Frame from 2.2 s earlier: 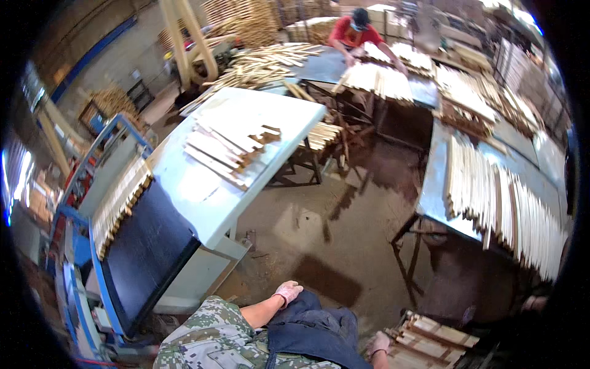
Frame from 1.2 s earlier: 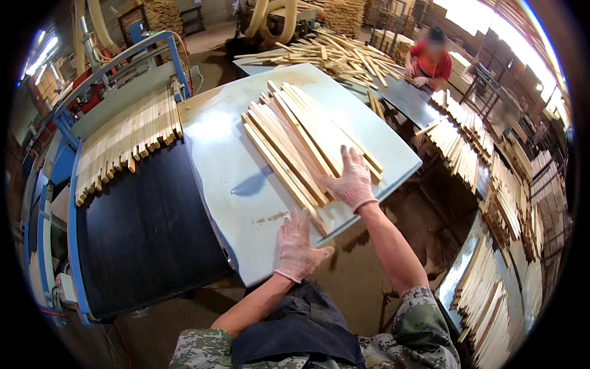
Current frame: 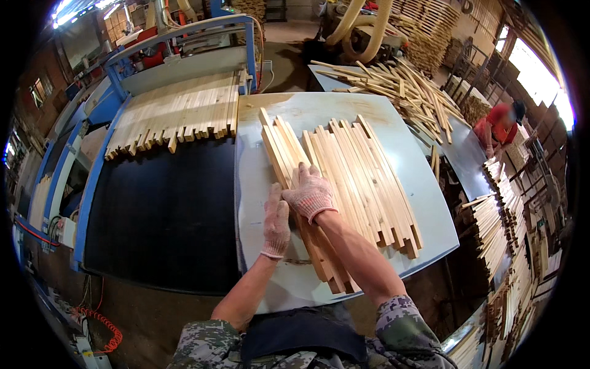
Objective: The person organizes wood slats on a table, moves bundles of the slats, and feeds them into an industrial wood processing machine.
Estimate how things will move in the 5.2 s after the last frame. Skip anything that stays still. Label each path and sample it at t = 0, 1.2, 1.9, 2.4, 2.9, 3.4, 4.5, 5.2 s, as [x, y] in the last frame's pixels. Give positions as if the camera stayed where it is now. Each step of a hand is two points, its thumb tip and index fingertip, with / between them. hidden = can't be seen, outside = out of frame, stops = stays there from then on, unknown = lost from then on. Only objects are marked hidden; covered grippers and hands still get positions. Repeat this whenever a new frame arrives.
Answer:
bundle of pale wood slats: [339, 192] [328, 197] [318, 195] [314, 192] stops
left hand: [287, 205]/[277, 189] [282, 222]/[266, 206] [272, 221]/[255, 205] [269, 217]/[256, 205] stops
right hand: [289, 193]/[309, 164] [380, 190]/[392, 184] [371, 174]/[378, 170] [373, 168]/[376, 165] stops

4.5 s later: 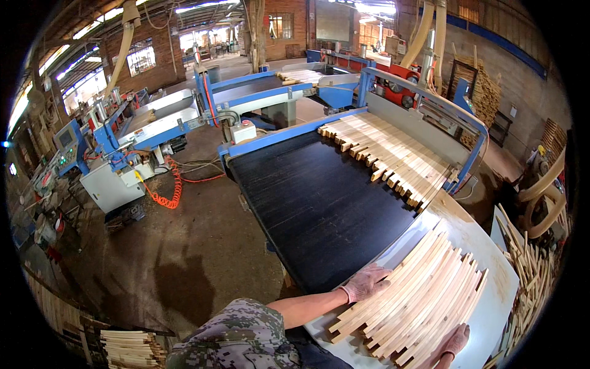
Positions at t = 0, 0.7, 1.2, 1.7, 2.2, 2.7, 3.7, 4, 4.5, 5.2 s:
right hand: [465, 324]/[467, 324] [465, 324]/[467, 324] [466, 323]/[467, 323] [465, 325]/[466, 324] [461, 326]/[464, 327] [461, 326]/[463, 327] [460, 327]/[463, 328] [461, 326]/[464, 328] [460, 326]/[463, 328] [452, 337]/[446, 347]

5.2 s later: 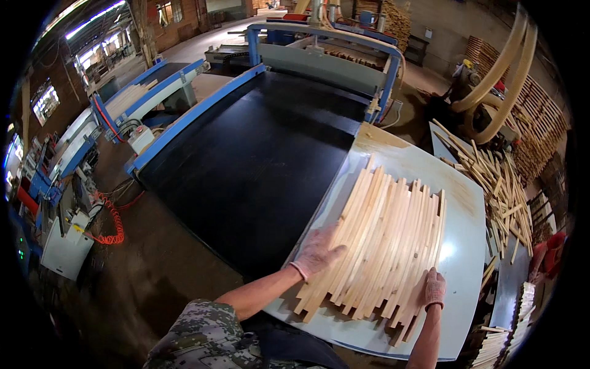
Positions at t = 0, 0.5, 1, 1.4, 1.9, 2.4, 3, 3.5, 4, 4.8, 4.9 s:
bundle of pale wood slats: [383, 247] [335, 220] [235, 168] [225, 155] [244, 136] hidden hidden hidden hidden hidden hidden
left hand: [345, 250]/[335, 224] [299, 226]/[296, 200] [204, 166]/[196, 153] [193, 164]/[187, 152] [257, 159]/[262, 152] [388, 340]/[394, 340] outside outside outside outside outside
right hand: [434, 267]/[433, 277] [392, 253]/[396, 269] [255, 186]/[266, 197] [229, 180]/[233, 178] [264, 242]/[270, 231] outside outside outside unknown

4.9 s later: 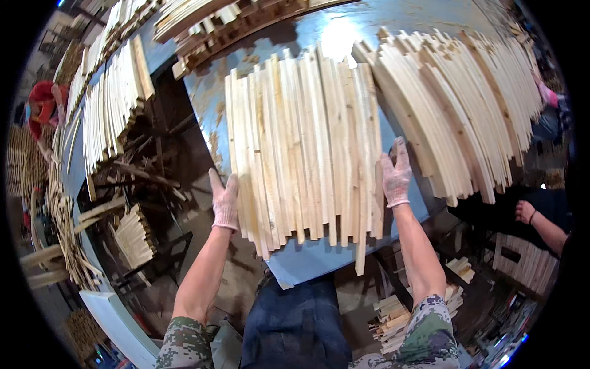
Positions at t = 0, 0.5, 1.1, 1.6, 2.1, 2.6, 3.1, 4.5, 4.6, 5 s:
wide bundle of pale wood slats: [304, 152] [285, 178] [267, 218] [178, 288] [165, 367] outside outside outside stops
left hand: [233, 177]/[213, 170] [238, 207]/[232, 196] [232, 263]/[235, 252] [187, 340]/[182, 324] outside outside outside outside outside outside
right hand: [383, 155]/[398, 140] [350, 179]/[356, 159] [323, 218]/[329, 193] [228, 283]/[224, 246] [154, 364]/[142, 349] [154, 367]/[151, 361] outside outside outside outside

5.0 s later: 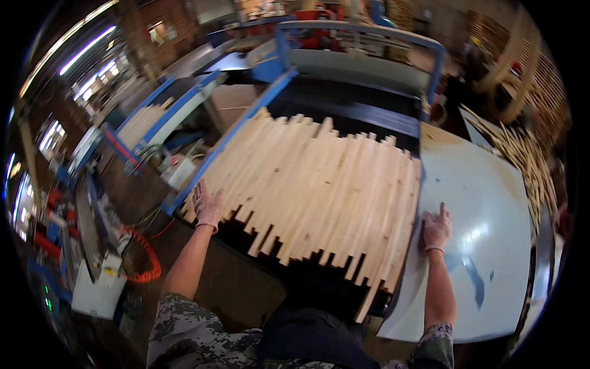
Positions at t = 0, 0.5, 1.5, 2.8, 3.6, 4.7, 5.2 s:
left hand: [221, 192]/[201, 179] [181, 179]/[163, 167] [306, 278]/[315, 283] outside outside [507, 342]/[509, 333] [503, 348]/[508, 336]
right hand: [428, 214]/[444, 203] [421, 196]/[436, 189] [415, 221]/[428, 214] outside outside unknown

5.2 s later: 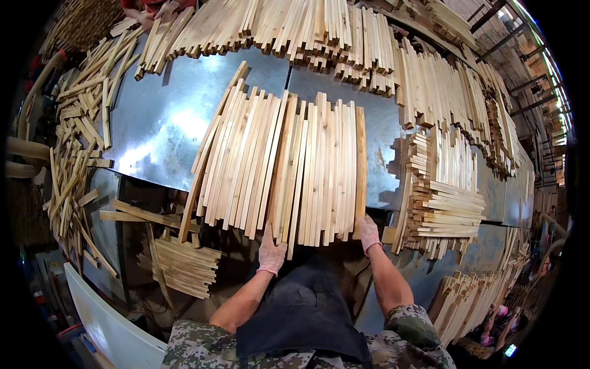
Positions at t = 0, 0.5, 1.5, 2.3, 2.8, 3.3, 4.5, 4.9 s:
narrow bundle of knotty wood slats: [327, 171] [334, 166] [338, 163] [232, 152] [233, 153] [235, 152] [298, 202] [297, 208]
loose bundle of wood slats: [242, 159] [242, 159] [242, 159] [242, 159] [279, 142] [279, 134] [345, 173] [343, 191]
left hand: [286, 244]/[268, 223] [294, 237]/[282, 214] [315, 181]/[295, 163] [210, 173]/[204, 162] [209, 167]/[203, 163] [206, 162]/[207, 166] [265, 213]/[257, 202] [280, 227]/[271, 203]
right hand: [358, 217]/[358, 213] [359, 218]/[360, 212] [359, 176]/[367, 183] [265, 163]/[282, 159] [287, 168]/[289, 163] [281, 163]/[286, 153] [336, 209]/[326, 206] [345, 209]/[332, 208]

